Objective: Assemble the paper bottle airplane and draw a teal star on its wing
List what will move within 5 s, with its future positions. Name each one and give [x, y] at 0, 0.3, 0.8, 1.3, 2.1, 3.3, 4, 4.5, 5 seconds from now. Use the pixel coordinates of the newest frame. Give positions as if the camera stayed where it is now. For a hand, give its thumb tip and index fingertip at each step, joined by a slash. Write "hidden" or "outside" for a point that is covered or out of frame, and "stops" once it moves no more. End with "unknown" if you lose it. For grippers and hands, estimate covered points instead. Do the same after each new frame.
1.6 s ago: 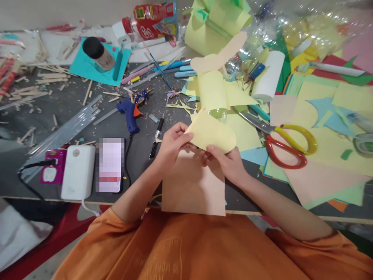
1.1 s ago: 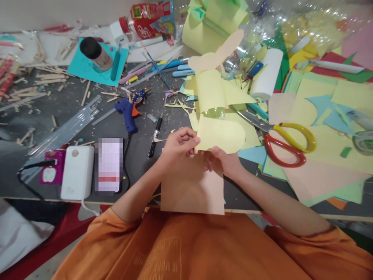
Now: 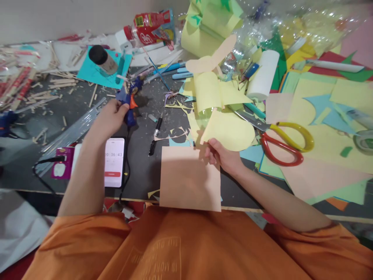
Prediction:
rounded yellow paper wing: [228, 131] [236, 126] [240, 120] [239, 121] [238, 121] [237, 123] [235, 125] [233, 127] [231, 128]
blue hot glue gun: [127, 100] [140, 106] [168, 125] [169, 126] [170, 126] [169, 126] [168, 125] [167, 124] [166, 123]
left hand: [132, 103]/[125, 110] [156, 118]/[145, 118] [173, 136]/[172, 138] [175, 138]/[175, 148] [177, 138]/[174, 150] [176, 136]/[169, 150] [175, 135]/[167, 150] [174, 135]/[167, 147] [171, 134]/[166, 146]
right hand: [206, 137]/[203, 149] [215, 131]/[212, 149] [221, 122]/[220, 143] [221, 122]/[220, 143] [220, 125]/[217, 146] [215, 129]/[216, 153] [213, 131]/[216, 152] [209, 133]/[215, 154] [206, 135]/[219, 157]

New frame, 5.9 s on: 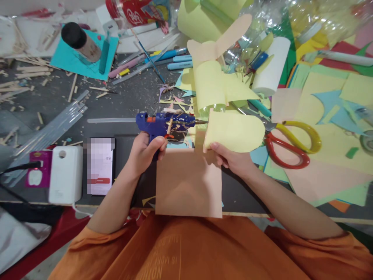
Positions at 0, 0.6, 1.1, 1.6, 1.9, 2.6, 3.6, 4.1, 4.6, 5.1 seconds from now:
rounded yellow paper wing: [234, 131] [232, 133] [232, 133] [231, 133] [230, 134] [229, 136] [215, 143] [187, 149] [154, 111] [150, 111]
blue hot glue gun: [157, 124] [154, 124] [153, 123] [153, 122] [152, 122] [129, 112] [121, 104] stops
paper-covered bottle airplane: [209, 85] [209, 85] [209, 85] [209, 85] [209, 85] [209, 85] [209, 85] [209, 85] [209, 85] [202, 94]
left hand: [165, 136]/[160, 150] [164, 136]/[156, 146] [164, 133]/[163, 144] [164, 133]/[160, 147] [164, 133]/[158, 145] [137, 124]/[131, 127] [157, 122]/[156, 108] [186, 157]/[182, 159] [160, 114]/[157, 108] [154, 113]/[152, 114]
right hand: [206, 141]/[202, 156] [204, 143]/[201, 159] [204, 143]/[205, 159] [203, 145]/[203, 159] [203, 146]/[204, 160] [205, 149]/[204, 159] [196, 164]/[196, 164] [204, 174]/[213, 178] [233, 91]/[229, 109] [220, 97]/[217, 98]

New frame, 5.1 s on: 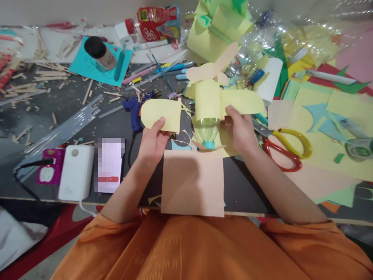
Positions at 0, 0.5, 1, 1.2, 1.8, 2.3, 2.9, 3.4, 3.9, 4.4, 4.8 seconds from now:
rounded yellow paper wing: [161, 115] [163, 119] [165, 122] [166, 122] [168, 122] [169, 122] [168, 123] stops
paper-covered bottle airplane: [208, 102] [206, 119] [201, 120] [201, 120] [200, 121] stops
left hand: [166, 117]/[162, 118] [169, 122]/[166, 122] [170, 125]/[165, 126] [172, 125]/[166, 128] [176, 126]/[169, 123] [179, 126]/[171, 127] [182, 129]/[175, 141] [180, 129]/[180, 143] [184, 129]/[179, 142] [186, 134]/[180, 143] [185, 133]/[181, 143]
right hand: [224, 105]/[220, 106] [222, 128]/[210, 134] [219, 127]/[210, 135] [218, 128]/[207, 130] [217, 129]/[206, 135] [218, 130]/[211, 138] [219, 131]/[210, 134] [214, 134]/[205, 133] [212, 134]/[204, 133] [213, 134]/[202, 126] [212, 134]/[201, 130]

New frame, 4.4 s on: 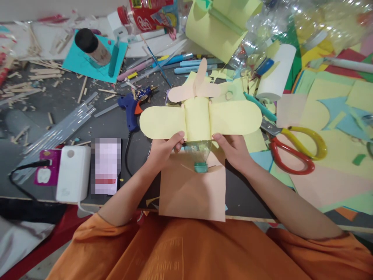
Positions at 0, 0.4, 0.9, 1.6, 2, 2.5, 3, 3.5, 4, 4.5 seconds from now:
rounded yellow paper wing: [163, 123] [163, 123] [163, 123] [177, 119] [179, 119] [181, 126] stops
paper-covered bottle airplane: [197, 119] [197, 119] [198, 119] [208, 119] [201, 120] [197, 121] stops
left hand: [184, 133]/[178, 143] [184, 132]/[179, 143] [184, 132]/[179, 144] [164, 131]/[165, 115] [183, 138]/[189, 126] [180, 131]/[183, 117] [184, 135]/[186, 112] [187, 141]/[187, 113] stops
right hand: [213, 134]/[202, 124] [213, 134]/[201, 129] [213, 133]/[203, 130] [244, 127]/[239, 108] [209, 147]/[210, 118] [215, 139]/[210, 113] [213, 138]/[209, 109] stops

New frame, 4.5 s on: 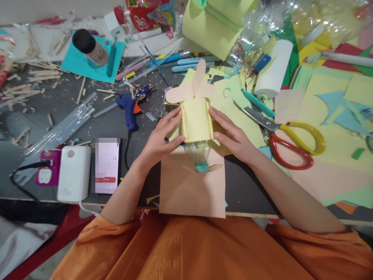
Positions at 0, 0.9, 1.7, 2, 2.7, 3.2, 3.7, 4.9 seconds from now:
rounded yellow paper wing: [180, 125] [178, 126] [177, 120] [189, 123] [197, 120] [213, 73] [190, 104] [190, 104]
paper-covered bottle airplane: [196, 120] [195, 119] [195, 108] [201, 100] [195, 89] [237, 37] [205, 81] [205, 81]
peach paper sheet: [192, 183] [192, 183] [192, 183] [192, 183] [192, 183] [192, 183] [192, 183] [211, 156]
curved yellow paper offcut: [152, 199] [152, 199] [152, 199] [152, 199] [152, 199] [152, 199] [152, 199] [191, 186]
left hand: [185, 140]/[185, 111] [185, 139]/[184, 110] [151, 124]/[158, 104] [142, 126]/[149, 101] [136, 124]/[132, 98] [154, 125]/[149, 104] [173, 135]/[180, 135] [183, 188]/[186, 180]
right hand: [211, 136]/[204, 109] [212, 135]/[207, 108] [202, 137]/[212, 101] [221, 128]/[222, 95] [221, 101]/[216, 76] [245, 83]/[262, 48] [214, 118]/[214, 96] [240, 141]/[242, 146]

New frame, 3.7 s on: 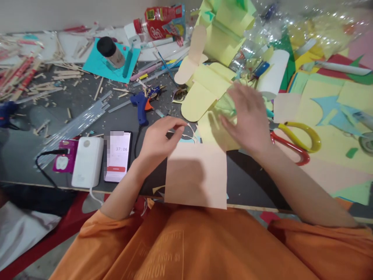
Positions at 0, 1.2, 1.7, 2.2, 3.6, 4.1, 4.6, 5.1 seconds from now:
peach paper sheet: [196, 174] [215, 149] [247, 127] [290, 98] [211, 162] stops
curved yellow paper offcut: [159, 188] [195, 178] [181, 143] [185, 145] hidden hidden [174, 139] [174, 139]
left hand: [181, 128]/[187, 129] [188, 177]/[191, 171] [183, 170]/[192, 156] [167, 135]/[175, 121] [184, 137]/[186, 139] [187, 137]/[192, 138] [189, 156]/[198, 141] [193, 157]/[195, 141]
right hand: [217, 115]/[218, 96] [241, 137]/[243, 141] unknown

